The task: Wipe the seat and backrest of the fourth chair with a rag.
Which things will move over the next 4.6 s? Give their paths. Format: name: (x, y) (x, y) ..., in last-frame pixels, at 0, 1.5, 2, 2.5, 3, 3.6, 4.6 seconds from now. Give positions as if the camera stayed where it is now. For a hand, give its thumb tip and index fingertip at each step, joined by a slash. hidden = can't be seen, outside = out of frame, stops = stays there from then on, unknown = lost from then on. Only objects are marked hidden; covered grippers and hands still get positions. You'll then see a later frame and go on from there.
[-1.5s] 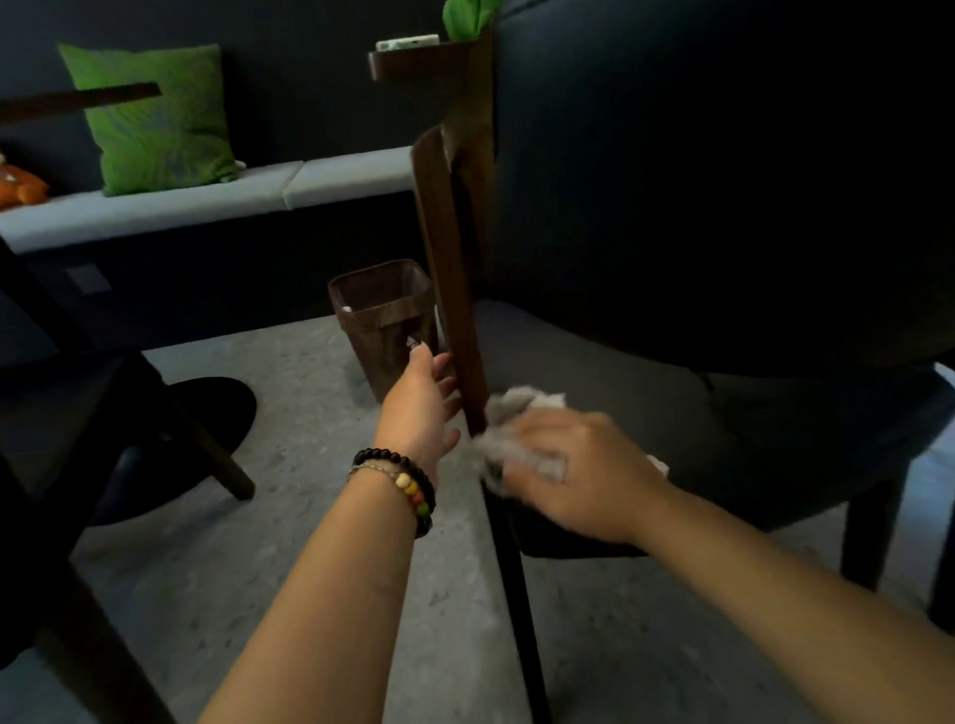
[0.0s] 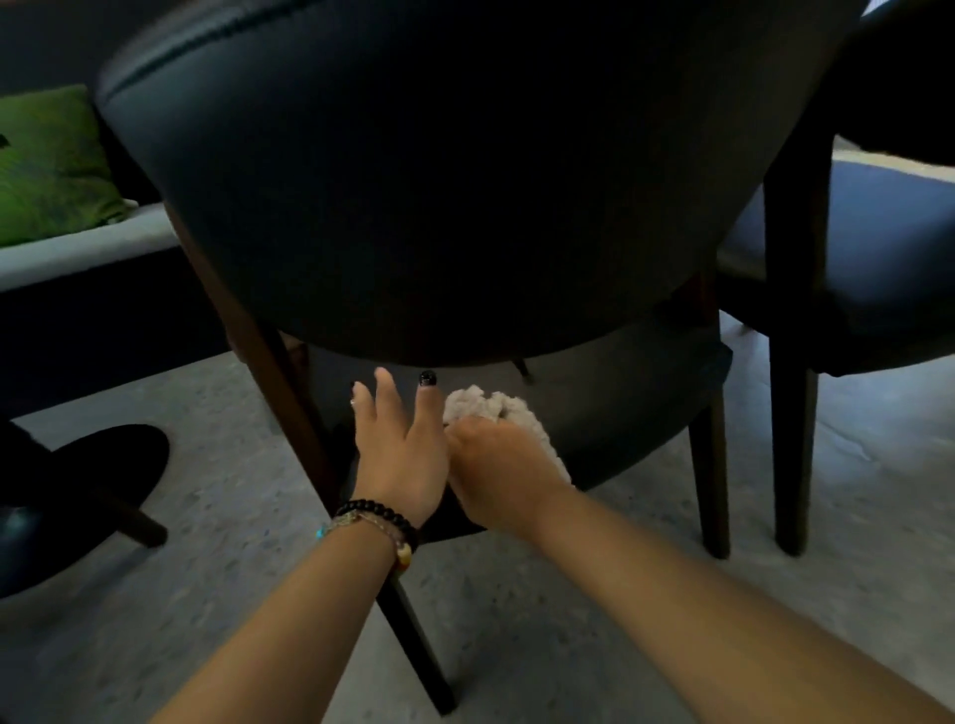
light grey rag: (504, 418) (786, 346) (717, 202) (701, 258) (702, 237) (692, 280) (695, 228)
left hand: (429, 380)/(388, 360) (687, 380)/(669, 346) (680, 390)/(664, 352) stops
right hand: (456, 465)/(447, 460) (785, 293)/(783, 282) (728, 156)/(710, 160) (695, 197)/(671, 222) (701, 243)/(701, 205) (684, 305)/(671, 271) (705, 186)/(691, 172)

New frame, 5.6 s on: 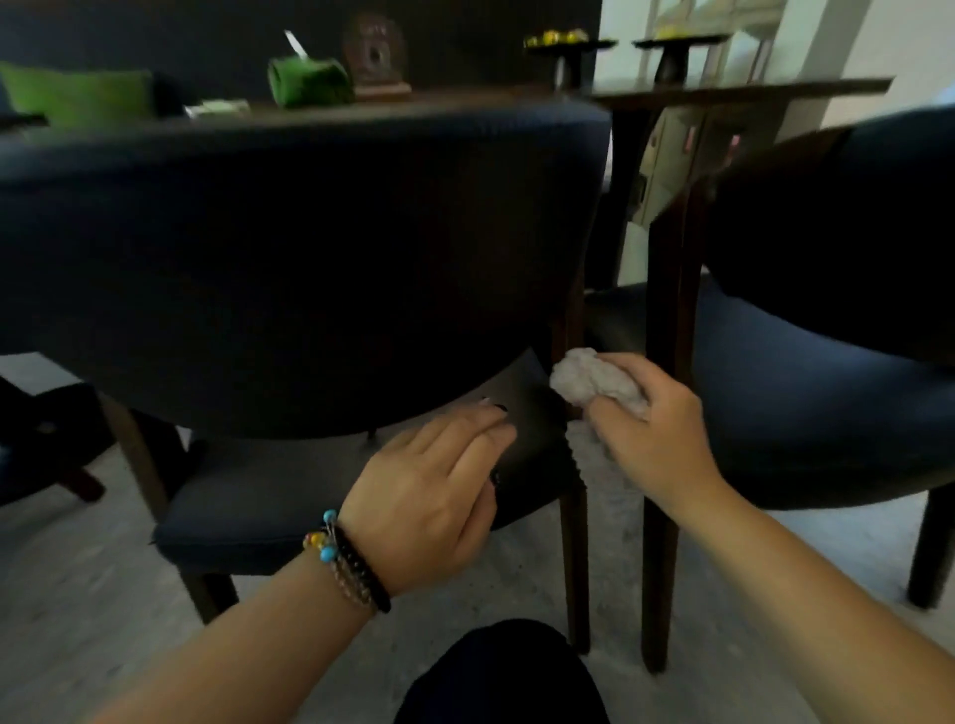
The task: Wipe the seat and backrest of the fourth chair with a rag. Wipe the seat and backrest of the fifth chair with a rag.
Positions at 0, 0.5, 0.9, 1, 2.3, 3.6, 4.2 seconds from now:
light grey rag: (594, 382) outside (445, 65) (432, 89) (409, 40) outside outside
left hand: (488, 478)/(507, 432) (367, 140)/outside unknown
right hand: (587, 395)/(581, 357) outside (424, 69)/(431, 45) (420, 93)/(427, 79) (400, 62)/(400, 30) outside outside

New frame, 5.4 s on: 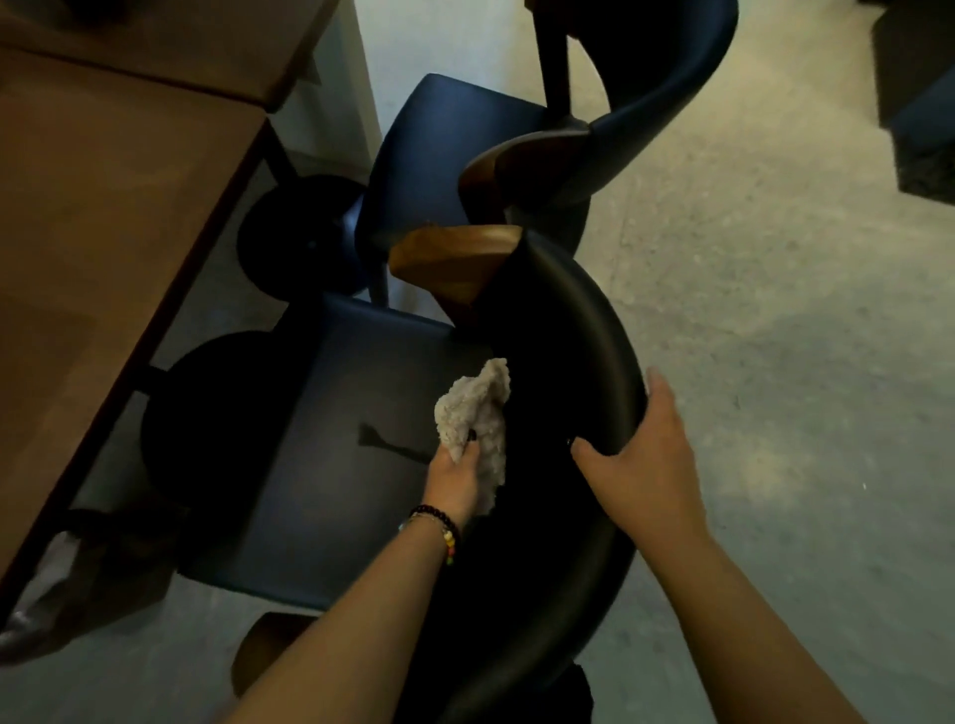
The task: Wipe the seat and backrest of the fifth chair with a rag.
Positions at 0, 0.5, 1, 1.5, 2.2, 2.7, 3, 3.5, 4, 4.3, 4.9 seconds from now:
light grey rag: (475, 421) (483, 420) (566, 425) (609, 423) (583, 399) (451, 447) (508, 429) (499, 446) (507, 447) (497, 453) (500, 440)
black padded chair with wooden frame: (440, 478) (462, 467) (524, 491) (549, 476) (580, 499) (527, 477) stops
left hand: (474, 439)/(472, 423) (527, 434)/(539, 435) (622, 433)/(630, 446) (674, 433)/(659, 436) (579, 407)/(581, 397) (432, 432)/(446, 404) (404, 442)/(406, 422) (381, 454)/(380, 418) (382, 463)/(385, 426) (381, 457)/(383, 420) (382, 403)/(382, 369)
right hand: (571, 438)/(633, 373) (578, 471)/(580, 421) (699, 477)/(689, 427) (758, 479)/(746, 428) (765, 405)/(820, 339) (465, 441)/(466, 427) (515, 426)/(540, 417) (449, 441)/(493, 409) (466, 422)/(501, 402) (464, 419)/(487, 400) (473, 426)/(492, 406)

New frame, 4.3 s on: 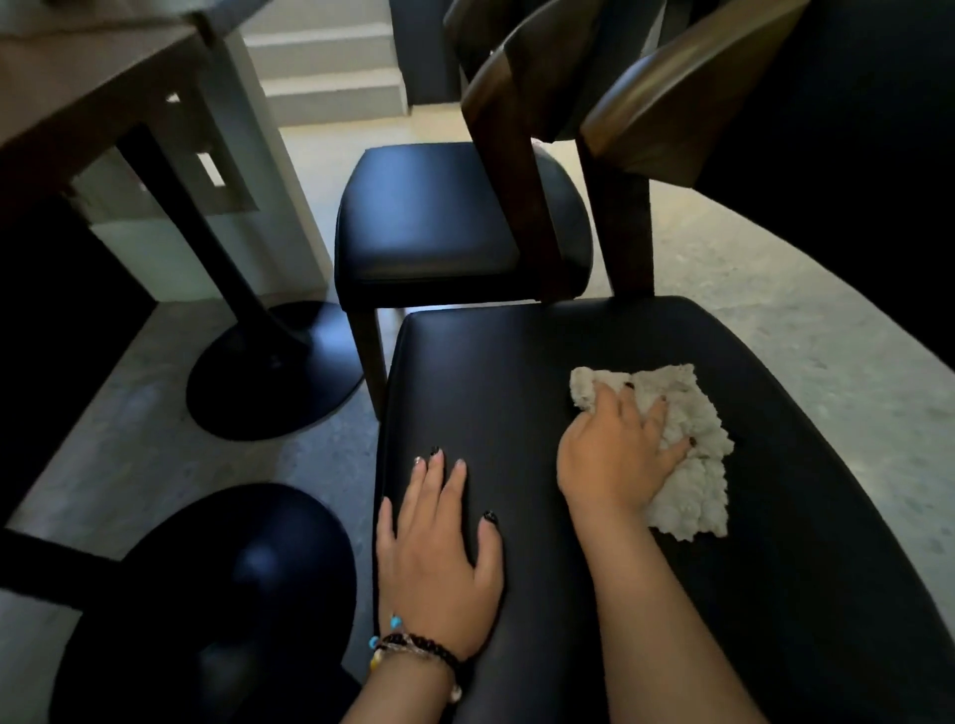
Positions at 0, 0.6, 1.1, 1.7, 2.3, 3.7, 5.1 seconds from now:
light grey rag: (660, 445) (654, 423) (616, 388) (490, 353) (452, 313) (547, 354) (530, 426)
left hand: (486, 516)/(464, 457) (454, 428)/(435, 377) (447, 419)/(416, 377) (422, 419)/(385, 376) (412, 421)/(363, 373) (399, 417)/(374, 382) (583, 456)/(588, 407)
right hand: (585, 413)/(601, 379) (604, 417)/(614, 382) (577, 391)/(584, 372) (466, 360)/(460, 345) (442, 327)/(428, 314) (541, 367)/(531, 344) (706, 538)/(751, 483)

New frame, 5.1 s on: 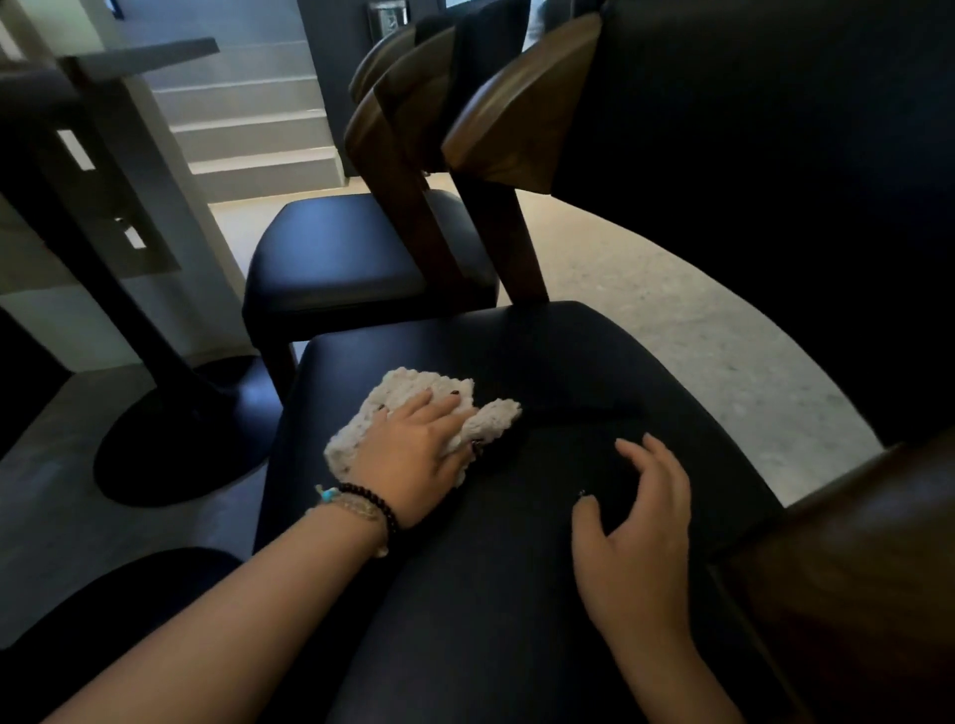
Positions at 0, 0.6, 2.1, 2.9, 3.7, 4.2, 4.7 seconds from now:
light grey rag: (418, 418) (571, 380) (538, 519) (401, 452) (502, 470) (465, 483) (396, 479)
left hand: (470, 440)/(475, 395) (617, 411)/(622, 344) (557, 566)/(593, 506) (256, 567)/(279, 544) (274, 521)/(251, 489) (321, 474)/(299, 442) (273, 481)/(274, 452)
right hand: (586, 500)/(620, 440) (598, 458)/(603, 423) (627, 450)/(672, 398) (361, 473)/(370, 435) (474, 491)/(464, 457) (452, 520)/(444, 470) (365, 527)/(370, 459)

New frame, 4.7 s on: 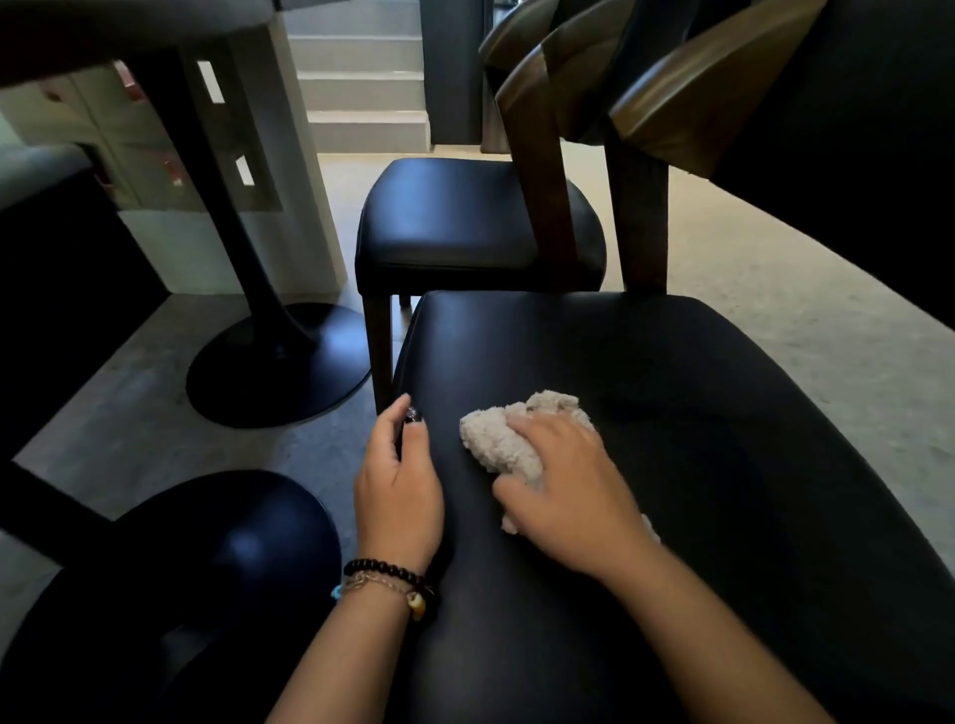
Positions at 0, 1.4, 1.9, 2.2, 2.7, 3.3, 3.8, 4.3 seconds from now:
light grey rag: (530, 440) (406, 302) (379, 411) (377, 486) (420, 532) (584, 470) (577, 462) (670, 404)
left hand: (409, 419)/(408, 392) (430, 309)/(422, 325) (392, 424)/(408, 439) (391, 502)/(406, 508) (443, 567)/(417, 563) (605, 501)/(600, 425) (494, 404)/(485, 352) (501, 407)/(496, 366)
right hand: (502, 480)/(499, 416) (466, 404)/(457, 373) (460, 399)/(456, 376) (462, 393)/(455, 373) (482, 382)/(465, 370) (652, 442)/(645, 397) (513, 471)/(527, 409) (653, 386)/(662, 366)

